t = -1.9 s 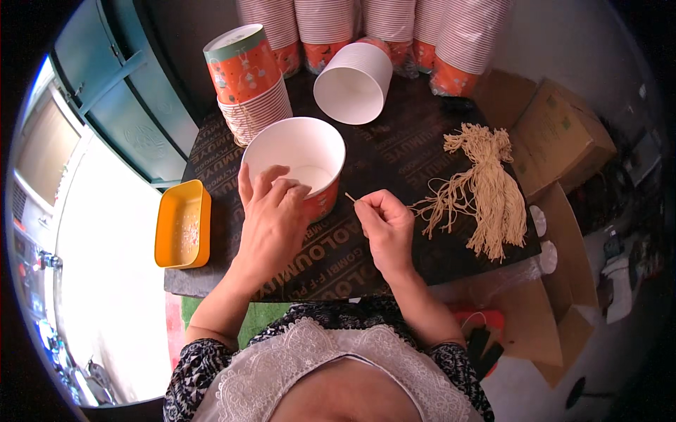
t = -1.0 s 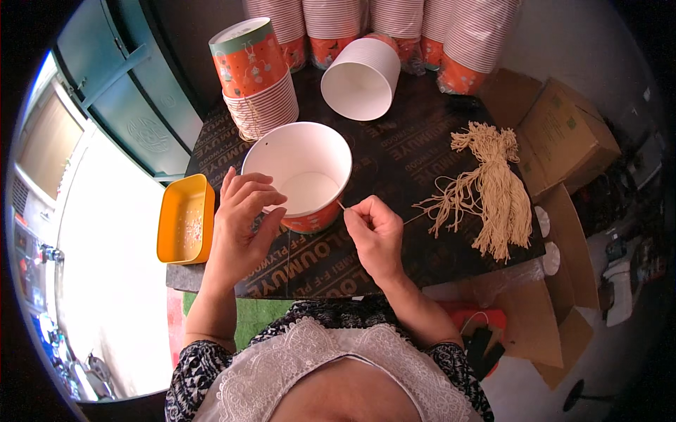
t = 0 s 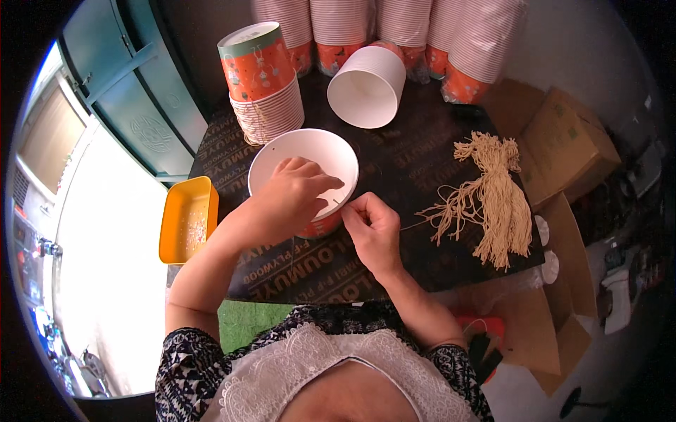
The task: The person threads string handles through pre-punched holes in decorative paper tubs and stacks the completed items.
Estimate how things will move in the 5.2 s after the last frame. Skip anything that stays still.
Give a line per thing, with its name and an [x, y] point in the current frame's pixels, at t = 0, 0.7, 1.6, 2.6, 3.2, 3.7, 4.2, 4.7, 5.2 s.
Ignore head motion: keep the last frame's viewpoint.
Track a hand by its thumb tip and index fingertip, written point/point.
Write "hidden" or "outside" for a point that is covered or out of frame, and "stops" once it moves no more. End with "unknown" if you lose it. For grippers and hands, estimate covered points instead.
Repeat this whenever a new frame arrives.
orange patterned paper tub: [305, 179] [301, 180] [306, 150] [308, 145] [300, 145] [309, 144] [311, 142] [311, 146] [312, 148]
beige string: [344, 208] [354, 204] [337, 187] [342, 181] [338, 184] [346, 187] [342, 179] stops
left hand: [320, 204]/[337, 186] [326, 199]/[325, 199] [321, 194]/[322, 193] [332, 169]/[334, 179] [334, 173]/[334, 178] [340, 180]/[339, 182] [346, 183]/[342, 180] [344, 179]/[337, 184] [343, 182]/[339, 187]
right hand: [345, 207]/[349, 216] [349, 205]/[358, 180] [346, 188]/[345, 187] [349, 186]/[349, 177] [353, 188]/[348, 185] [353, 188]/[351, 186] [350, 180]/[343, 181] [360, 181]/[351, 172] [353, 184]/[348, 174]

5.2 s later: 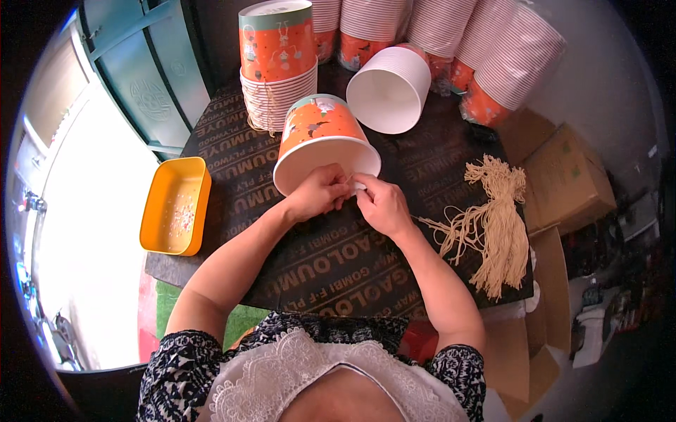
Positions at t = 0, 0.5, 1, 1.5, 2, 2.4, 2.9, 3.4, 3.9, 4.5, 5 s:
orange patterned paper tub: [325, 146] [324, 144] [321, 144] [327, 143] [323, 145] [321, 146] [330, 145] [331, 145] [331, 147] [307, 146] [318, 141]
beige string: [354, 186] [353, 180] [354, 186] [353, 182] [351, 182] [335, 211] [336, 242] [336, 242] [336, 243] [337, 237] [341, 238]
left hand: [350, 186]/[345, 191] [352, 184]/[344, 187] [349, 189]/[343, 187] [350, 192]/[344, 189] [342, 182]/[339, 178] [342, 182]/[339, 179] [349, 185]/[345, 180] [346, 190]/[346, 185] [348, 190]/[343, 185] [336, 180]/[329, 179] [345, 192]/[346, 189]
right hand: [360, 190]/[357, 178] [357, 192]/[358, 189] [363, 192]/[362, 187] [357, 185]/[356, 178] [360, 186]/[361, 183] [326, 252]/[326, 243] [363, 179]/[361, 171] [363, 185]/[359, 177] [359, 193]/[362, 188] [357, 196]/[356, 194] [363, 198]/[359, 194]

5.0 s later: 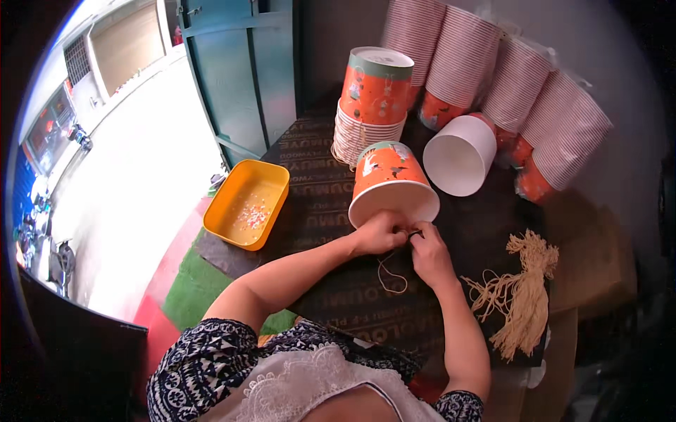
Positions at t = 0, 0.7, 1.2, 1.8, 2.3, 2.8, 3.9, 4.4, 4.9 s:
orange patterned paper tub: [392, 185] [389, 186] [382, 190] stops
beige string: [389, 274] [389, 267] [392, 265] [391, 265] [389, 265] [418, 260] [443, 221] stops
left hand: [404, 235]/[404, 232] [400, 221]/[396, 227] [402, 220]/[399, 229] [402, 217]/[399, 228] [401, 217]/[398, 227] [401, 220]/[399, 231] [396, 216]/[395, 226] [398, 217]/[399, 226] [395, 225]/[396, 221]
right hand: [417, 244]/[415, 240] [420, 231]/[421, 228] [417, 236]/[420, 227] [408, 239]/[407, 229] [408, 233]/[418, 235] [434, 233]/[432, 235] [410, 238]/[411, 236] [408, 231]/[411, 230] [409, 232]/[411, 229]

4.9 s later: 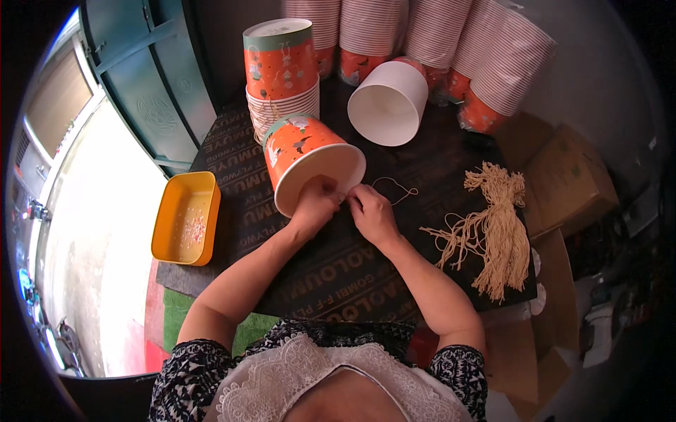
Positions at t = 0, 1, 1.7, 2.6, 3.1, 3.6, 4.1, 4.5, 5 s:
beige string: [386, 180] [384, 183] [385, 184] [385, 185] [386, 184] [385, 186] [383, 190] stops
left hand: [337, 196]/[338, 191] [341, 204]/[341, 207] [339, 200]/[340, 205] [339, 196]/[338, 207] [341, 204]/[338, 203] [334, 202]/[333, 204] [334, 202]/[331, 204] [329, 199]/[327, 200] [328, 197]/[325, 197]
right hand: [353, 198]/[354, 195] [351, 199]/[354, 196] [348, 203]/[349, 197] [348, 201]/[347, 196] [348, 201]/[348, 198] [351, 205]/[352, 200] [358, 211]/[352, 207] [358, 215]/[353, 213] [354, 213]/[356, 212]

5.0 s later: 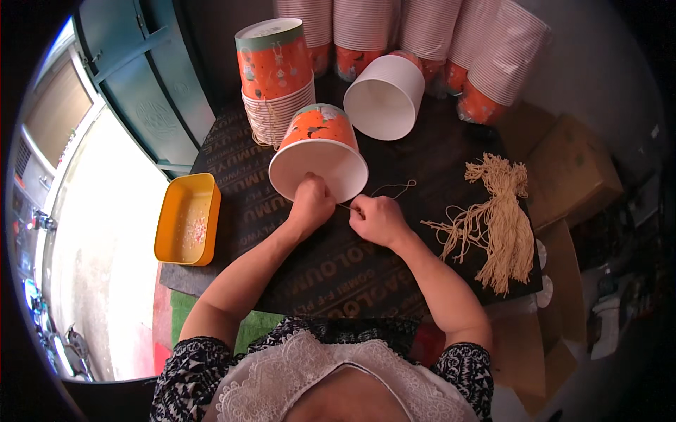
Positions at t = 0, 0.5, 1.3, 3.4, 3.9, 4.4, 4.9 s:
orange patterned paper tub: [318, 154] [319, 157] [286, 132] [301, 181] [302, 182] stops
beige string: [380, 189] [356, 196] [365, 193] [311, 269] stops
left hand: [327, 194]/[324, 194] [335, 218]/[323, 211] [257, 174]/[263, 184] [308, 231]/[326, 259] [305, 231]/[322, 272] [305, 232]/[321, 272] [309, 231]/[323, 278]
right hand: [353, 210]/[355, 208] [363, 174]/[371, 175] [375, 218]/[377, 211] [349, 258]/[346, 258] [344, 259]/[345, 266] [338, 261]/[339, 266] [337, 260]/[338, 265]

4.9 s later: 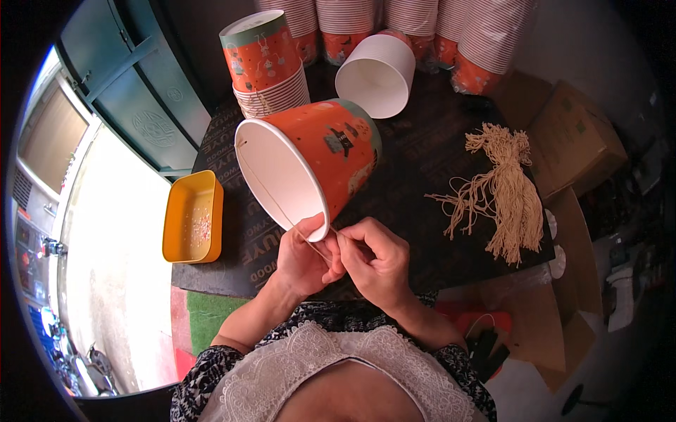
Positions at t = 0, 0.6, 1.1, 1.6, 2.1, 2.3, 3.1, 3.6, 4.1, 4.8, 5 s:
orange patterned paper tub: [305, 166] [293, 163] [308, 152] [289, 161] [292, 162] stops
beige string: [318, 252] [300, 228] [309, 210] [326, 217] [335, 206] [341, 213] [337, 208] [334, 211] [334, 209] [315, 216] [322, 203]
left hand: [312, 213]/[331, 257] [305, 209]/[332, 217] [320, 213]/[335, 227] [320, 201]/[319, 195] [323, 193]/[321, 190] [326, 193]/[322, 193] [325, 194]/[324, 189] [321, 198]/[321, 193] [316, 188]/[319, 190] [325, 183]/[327, 188] [328, 177]/[329, 188]
right hand: [342, 237]/[343, 242] [342, 221]/[344, 231] [347, 194]/[350, 204] [334, 193]/[337, 199] [335, 186]/[336, 194] [335, 188]/[335, 196] [338, 187]/[344, 203] [338, 188]/[343, 199] [339, 183]/[345, 201] stops

